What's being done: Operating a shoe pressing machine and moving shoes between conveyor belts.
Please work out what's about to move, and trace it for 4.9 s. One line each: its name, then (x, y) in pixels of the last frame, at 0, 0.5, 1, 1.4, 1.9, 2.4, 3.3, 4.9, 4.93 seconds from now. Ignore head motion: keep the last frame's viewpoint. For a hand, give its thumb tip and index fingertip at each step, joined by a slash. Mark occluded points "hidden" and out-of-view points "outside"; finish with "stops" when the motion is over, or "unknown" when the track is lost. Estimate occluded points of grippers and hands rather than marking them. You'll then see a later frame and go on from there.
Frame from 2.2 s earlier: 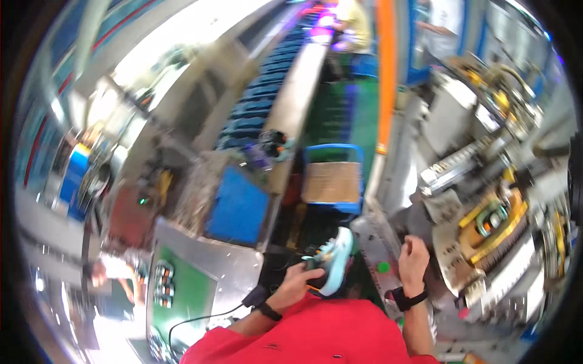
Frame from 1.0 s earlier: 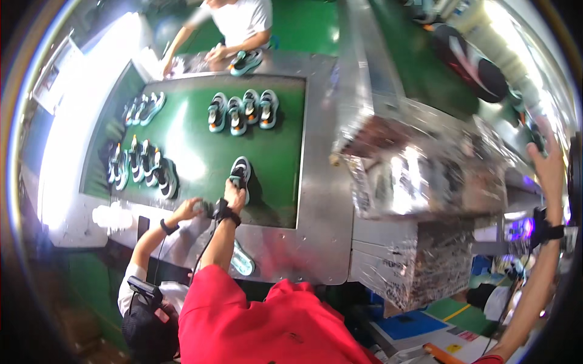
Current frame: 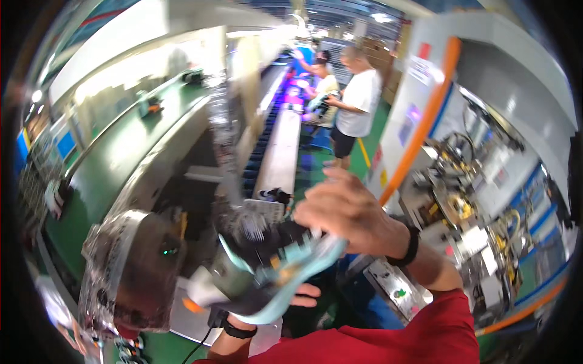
black and mint sneaker: (266, 271) (460, 264) (491, 316) (502, 289) (457, 252) (465, 247) hidden hidden hidden
black and mint sneaker: hidden (510, 268) (476, 261) (470, 251) (451, 243) (408, 291) outside hidden hidden
black and mint sneaker: hidden hidden hidden hidden hidden hidden (101, 145) (388, 258) (397, 256)
left hand: (247, 268)/(302, 263) (453, 277)/(448, 254) (474, 271)/(467, 258) (463, 255)/(460, 253) (419, 266)/(413, 256) (388, 308)/(381, 302) outside (360, 272)/(374, 261) (369, 267)/(381, 261)
right hand: (318, 232)/(298, 211) (457, 281)/(467, 266) (490, 323)/(497, 319) (506, 291)/(511, 288) (462, 244)/(467, 245) (410, 285)/(411, 281) (233, 160)/(207, 152) (409, 226)/(403, 211) (423, 235)/(418, 218)

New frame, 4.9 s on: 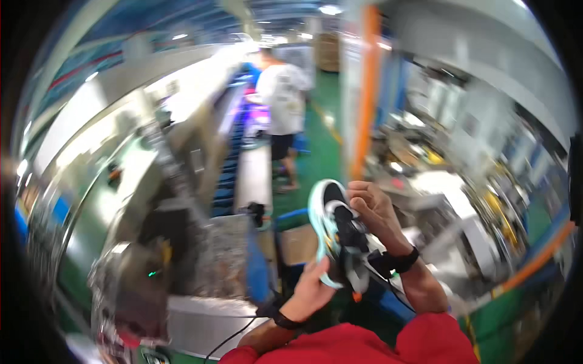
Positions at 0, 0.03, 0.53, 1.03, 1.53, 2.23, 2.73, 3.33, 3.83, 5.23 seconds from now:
black and mint sneaker: (339, 237) (352, 233) (496, 255) (516, 266) (458, 214) (456, 213) hidden hidden hidden hidden
black and mint sneaker: hidden hidden (485, 227) (461, 219) (442, 206) (372, 284) (252, 363) (149, 353) stops
black and mint sneaker: hidden hidden hidden hidden hidden (69, 225) (69, 225) (69, 225) (68, 227) (499, 277)
left hand: (320, 257)/(338, 244) (332, 251)/(349, 243) (471, 240)/(460, 235) (456, 228)/(451, 221) (416, 232)/(412, 229) (361, 313)/(356, 307) (258, 361)/(260, 362) (164, 352)/(161, 356) (232, 343)/(235, 339) (477, 236)/(467, 231)
right hand: (355, 200)/(352, 188) (378, 207)/(374, 192) (487, 269)/(493, 265) (514, 283)/(521, 279) (460, 210)/(466, 211) (389, 273)/(388, 269) (340, 206)/(337, 197) (54, 215)/(64, 196) (61, 228)/(51, 195) (500, 286)/(506, 280)

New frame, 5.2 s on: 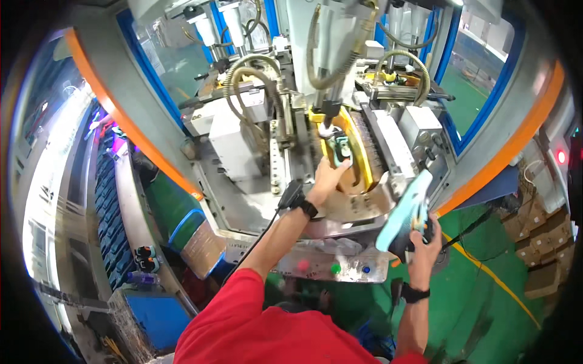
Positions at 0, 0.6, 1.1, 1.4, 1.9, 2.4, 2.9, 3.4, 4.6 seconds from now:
black and mint sneaker: (409, 218) (365, 138) (303, 143) (286, 150) hidden hidden hidden hidden hidden
black and mint sneaker: (340, 148) (295, 166) (178, 271) (199, 298) (224, 363) outside outside stops
black and mint sneaker: hidden hidden hidden hidden hidden hidden hidden (84, 341) (424, 234)
left hand: (350, 163)/(336, 159) (294, 175)/(297, 176) (182, 292)/(182, 284) (206, 310)/(210, 304) outside/(233, 363) outside outside outside/(120, 340) (344, 159)/(333, 156)
right hand: (415, 233)/(427, 216) (369, 132)/(379, 125) (303, 136)/(314, 124) (264, 226)/(265, 225) (233, 235)/(229, 231) unknown

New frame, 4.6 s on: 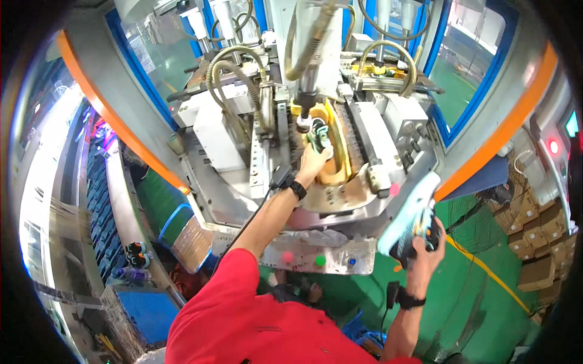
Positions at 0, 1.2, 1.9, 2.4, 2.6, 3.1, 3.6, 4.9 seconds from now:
black and mint sneaker: (413, 221) (304, 136) (291, 136) hidden hidden hidden hidden hidden
black and mint sneaker: (319, 136) (164, 244) (199, 338) outside outside outside outside hidden
black and mint sneaker: hidden hidden hidden hidden hidden hidden (81, 341) (438, 237)
left hand: (331, 148)/(321, 145) (170, 269)/(172, 261) (215, 344)/(216, 339) outside outside outside outside/(138, 345) (323, 139)/(305, 132)
right hand: (417, 238)/(434, 218) (296, 127)/(307, 119) (254, 231)/(252, 226) (67, 308)/(62, 307) unknown

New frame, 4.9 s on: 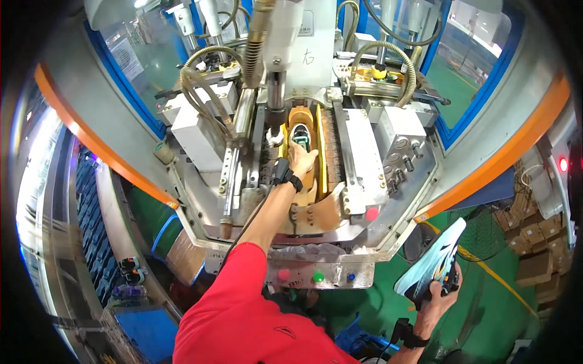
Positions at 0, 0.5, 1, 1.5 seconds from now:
black and mint sneaker: (300, 143) (272, 193) (168, 280) (202, 329)
black and mint sneaker: (434, 264) (352, 154) (294, 145) (286, 150)
left hand: (314, 151)/(295, 143) (263, 201)/(267, 195) (168, 298)/(169, 291) (204, 338)/(204, 332)
right hand: (439, 278)/(454, 261) (355, 147)/(366, 139) (291, 139)/(303, 129) (250, 253)/(246, 250)

